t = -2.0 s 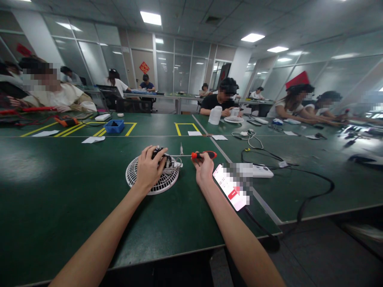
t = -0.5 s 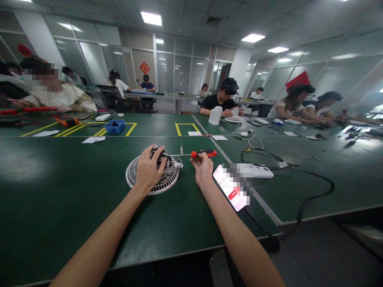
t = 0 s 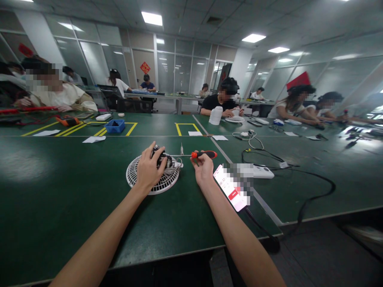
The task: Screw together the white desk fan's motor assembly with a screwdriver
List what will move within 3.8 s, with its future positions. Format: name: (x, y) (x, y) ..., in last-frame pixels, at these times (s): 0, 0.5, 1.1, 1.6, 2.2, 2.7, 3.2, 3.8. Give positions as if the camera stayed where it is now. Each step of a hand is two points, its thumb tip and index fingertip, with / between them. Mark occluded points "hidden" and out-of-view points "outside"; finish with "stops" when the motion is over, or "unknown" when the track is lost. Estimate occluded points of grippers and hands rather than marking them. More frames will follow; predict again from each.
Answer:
right hand: (199, 156)/(203, 153) (198, 151)/(201, 154) (196, 148)/(201, 153) (198, 152)/(201, 153) (195, 147)/(200, 154) stops

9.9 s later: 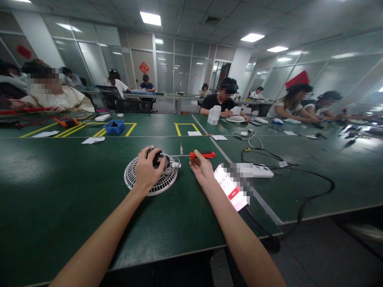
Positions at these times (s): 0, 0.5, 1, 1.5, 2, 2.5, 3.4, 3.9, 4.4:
red and black screwdriver: (194, 155) (195, 157) (195, 156) (194, 156) (193, 153) (194, 155) (194, 157) (192, 165) (191, 173)
left hand: (163, 158)/(160, 150) (164, 157)/(160, 150) (164, 158)/(160, 150) (161, 155)/(160, 150) (162, 156)/(160, 150) (157, 155)/(160, 150) (163, 156)/(160, 150) (162, 156)/(159, 146) (153, 155)/(154, 147)
right hand: (194, 151)/(198, 153) (195, 149)/(199, 154) (194, 148)/(197, 153) (194, 150)/(198, 152) (194, 149)/(200, 152) (193, 149)/(199, 152) (195, 150)/(200, 154) (187, 160)/(190, 158) (187, 168)/(192, 162)

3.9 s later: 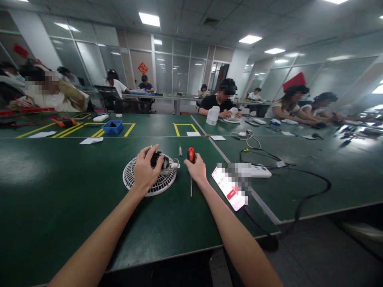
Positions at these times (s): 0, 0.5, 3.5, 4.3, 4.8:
white fan grille with motor assembly: (151, 172) (148, 172) hidden (32, 192) (32, 192)
red and black screwdriver: (191, 165) (190, 173) stops
left hand: (161, 156)/(157, 146) (152, 155)/(153, 147) unknown
right hand: (186, 160)/(189, 158) (186, 168)/(191, 162) stops

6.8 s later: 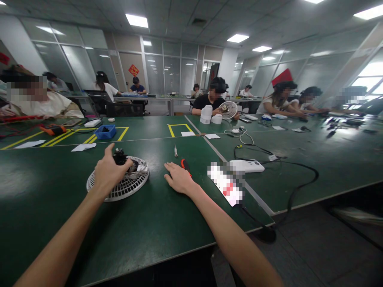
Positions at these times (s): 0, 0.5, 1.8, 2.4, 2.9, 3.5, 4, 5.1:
white fan grille with motor assembly: (119, 175) (143, 170) (154, 168) stops
left hand: (134, 156)/(115, 144) (153, 156)/(135, 137) (164, 168)/(161, 151) (167, 170)/(161, 151) (168, 170)/(161, 151) (165, 171)/(167, 158) (160, 168)/(161, 164) (159, 166)/(158, 165)
right hand: (165, 175)/(164, 164) (173, 165)/(168, 154) (179, 163)/(174, 162) (178, 163)/(179, 160) (180, 169)/(182, 163) (171, 165)/(167, 165) (160, 174)/(157, 170) (185, 167)/(186, 160)

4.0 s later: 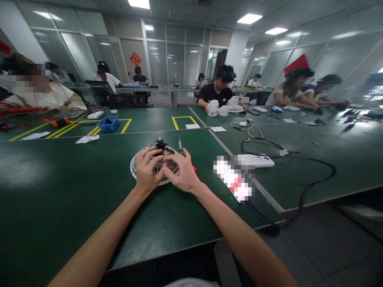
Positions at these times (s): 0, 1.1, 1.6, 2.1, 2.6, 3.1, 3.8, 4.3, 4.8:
red and black screwdriver: (195, 170) (193, 168) (191, 163) (192, 150) (193, 149) (194, 149) (193, 151) (192, 150) (192, 148)
left hand: (164, 162)/(165, 158) (164, 160)/(162, 159) (163, 158)/(162, 158) (162, 158)/(163, 156) (160, 156)/(162, 155) (159, 156)/(161, 154) (159, 156)/(160, 155) (157, 155)/(158, 155) (155, 154)/(157, 156)
right hand: (164, 169)/(161, 164) (190, 161)/(191, 154) (188, 156)/(191, 148) (193, 143)/(201, 144) (197, 143)/(204, 145) (199, 144)/(205, 146) (197, 146)/(202, 148) (197, 146)/(203, 148) (197, 146)/(202, 142)

